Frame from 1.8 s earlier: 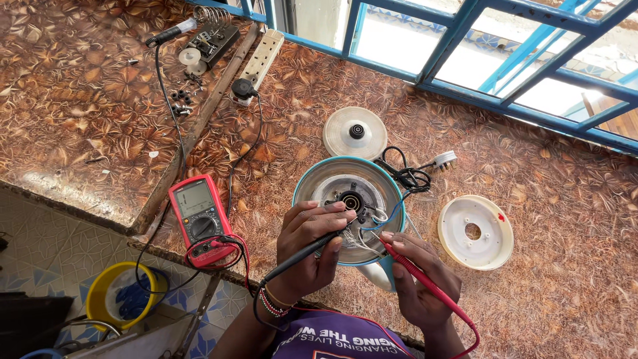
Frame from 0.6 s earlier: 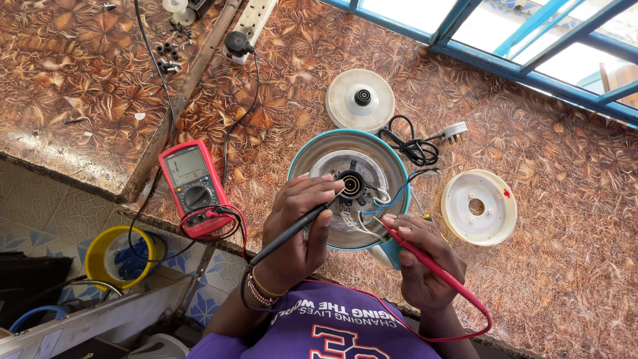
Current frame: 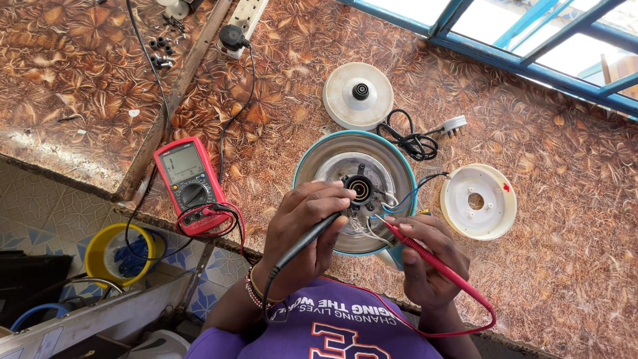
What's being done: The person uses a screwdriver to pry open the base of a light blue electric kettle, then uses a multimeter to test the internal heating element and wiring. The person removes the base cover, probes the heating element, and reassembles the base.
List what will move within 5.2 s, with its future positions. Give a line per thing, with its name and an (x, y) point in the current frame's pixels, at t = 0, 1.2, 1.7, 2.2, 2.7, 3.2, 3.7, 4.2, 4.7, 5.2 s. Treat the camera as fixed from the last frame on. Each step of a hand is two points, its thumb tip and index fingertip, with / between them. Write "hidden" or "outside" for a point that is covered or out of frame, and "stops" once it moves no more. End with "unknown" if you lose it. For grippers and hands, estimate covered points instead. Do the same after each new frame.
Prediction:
light blue electric kettle: (355, 189) (365, 193) stops
black multimeter probe: (308, 238) (319, 249) stops
red multimeter probe: (427, 256) (417, 259) (416, 257) (418, 257) (418, 258) (458, 252) (441, 245) stops
left hand: (342, 220)/(348, 206) (354, 232)/(359, 214) stops
right hand: (409, 249)/(403, 229) (387, 245)/(391, 237) (387, 244)/(389, 237) (386, 243)/(391, 237) (387, 242)/(392, 237) (438, 236)/(445, 233) (412, 227)/(417, 223) stops

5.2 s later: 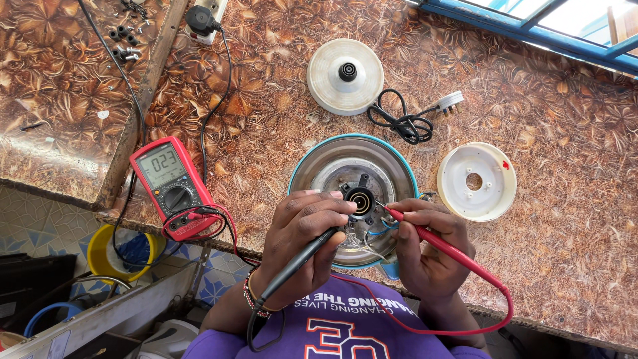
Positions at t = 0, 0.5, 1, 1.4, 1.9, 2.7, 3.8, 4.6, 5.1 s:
black multimeter probe: (301, 257) (287, 247) (290, 253) (301, 259) (304, 255) (305, 255) (305, 258) (309, 252) (313, 257)
red multimeter probe: (439, 243) (479, 252) (423, 265) (427, 253) (426, 265) (432, 265) (433, 264) (442, 257) (440, 255)
left hand: (339, 236)/(347, 220) (326, 225)/(331, 210) (329, 244)/(335, 218) (340, 241)/(344, 225) (341, 233)/(342, 218) (340, 230)/(343, 218) (341, 230)/(344, 218) (353, 244)/(360, 228) (359, 243)/(363, 232)
right hand: (405, 223)/(411, 220) (472, 246)/(468, 237) (404, 252)/(402, 237) (410, 244)/(415, 230) (408, 257)/(403, 245) (410, 253)/(405, 244) (407, 247)/(405, 242) (430, 250)/(426, 233) (425, 242)/(426, 228)

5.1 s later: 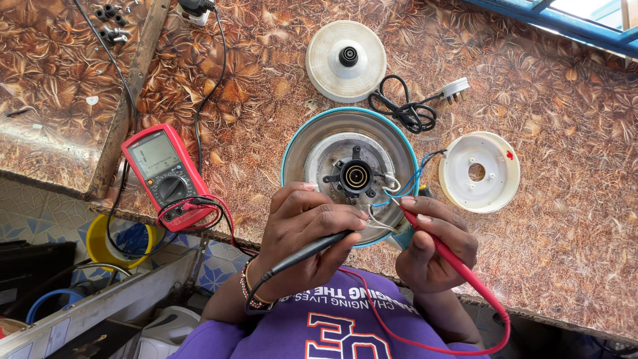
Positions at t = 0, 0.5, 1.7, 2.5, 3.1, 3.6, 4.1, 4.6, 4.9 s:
light blue electric kettle: (350, 176) (350, 174) (350, 168) (350, 167) (347, 173) (346, 178) (286, 183) (324, 167) (326, 160)
black multimeter probe: (309, 250) (310, 246) (311, 241) (310, 239) (302, 247) (299, 252) (190, 220) (225, 185) (228, 179)
red multimeter probe: (442, 248) (443, 255) (447, 241) (446, 241) (442, 247) (442, 256) (410, 225) (398, 216) (395, 209)
left hand: (357, 236)/(362, 225) (358, 232)/(362, 221) (359, 227)/(364, 217) (357, 226)/(362, 215) (353, 231)/(359, 222) (350, 237)/(355, 227) (208, 214)/(240, 210) (245, 185)/(260, 180) (246, 172)/(264, 176)
right hand: (426, 235)/(427, 221) (427, 239)/(428, 227) (425, 222)/(420, 214) (422, 218)/(422, 212) (420, 223)/(416, 217) (420, 236)/(415, 224) (402, 208)/(371, 207) (397, 204)/(371, 201) (381, 194)/(368, 190)

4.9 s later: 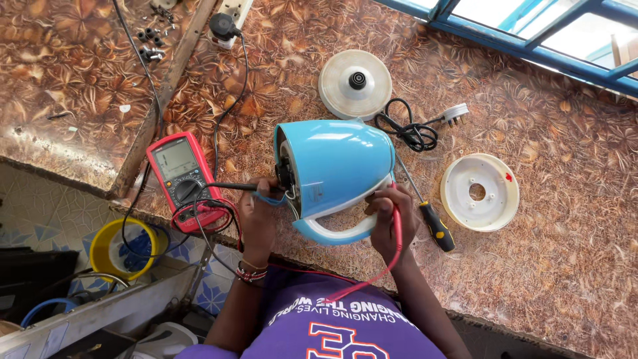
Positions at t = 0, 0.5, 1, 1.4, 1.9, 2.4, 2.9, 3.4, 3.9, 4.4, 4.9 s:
light blue electric kettle: (334, 175) (340, 192) (340, 192) (340, 192) (340, 192) (340, 192) (345, 195) (340, 177) (335, 162) (324, 153) (320, 144)
black multimeter probe: (242, 186) (261, 216) (292, 281) (242, 264) (198, 249) (238, 153) (256, 159) stops
red multimeter probe: (397, 217) (417, 227) (437, 250) (299, 287) (207, 185) (288, 135) (288, 135) (288, 135) (288, 135) hidden hidden
black and yellow screwdriver: (424, 204) (424, 204) (424, 204) (424, 204) (425, 206) (440, 221) (409, 226) (408, 189) (407, 211) (423, 223) (476, 216)
left hand: (259, 182)/(275, 186) (274, 208)/(283, 205) (265, 292)/(299, 286) (281, 314)/(291, 319) (214, 223)/(221, 216) (234, 166)/(222, 127) (311, 209)/(301, 151) (343, 219)/(296, 143) (332, 190)/(285, 136) (278, 154)/(291, 143) (321, 168)/(297, 134)
right hand: (384, 206)/(372, 203) (400, 214)/(396, 203) (417, 284)/(384, 244) (382, 319)/(349, 313) (418, 225)/(437, 203) (435, 231)/(447, 224) (392, 229)/(384, 216) (397, 191)/(395, 175) (392, 237)/(407, 209) (408, 238)/(404, 220) (460, 251)/(490, 244)

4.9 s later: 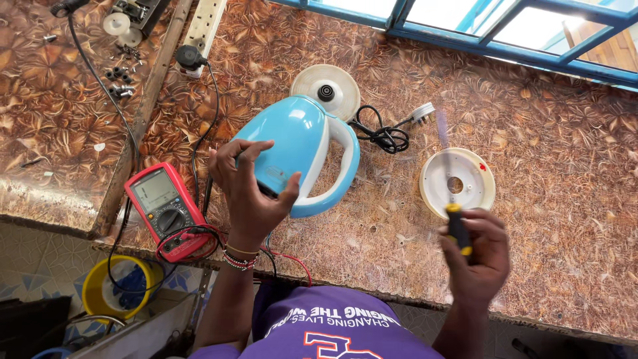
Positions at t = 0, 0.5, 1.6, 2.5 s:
black and yellow screwdriver: (452, 202) (448, 240) (400, 242) (398, 241)
left hand: (297, 176)/(269, 145) (308, 183)/(224, 144) (301, 170)/(228, 144) (293, 172)/(228, 145)
right hand: (442, 239)/(468, 227) (501, 257)/(520, 243) (435, 277)/(467, 265) (451, 264)/(447, 249)

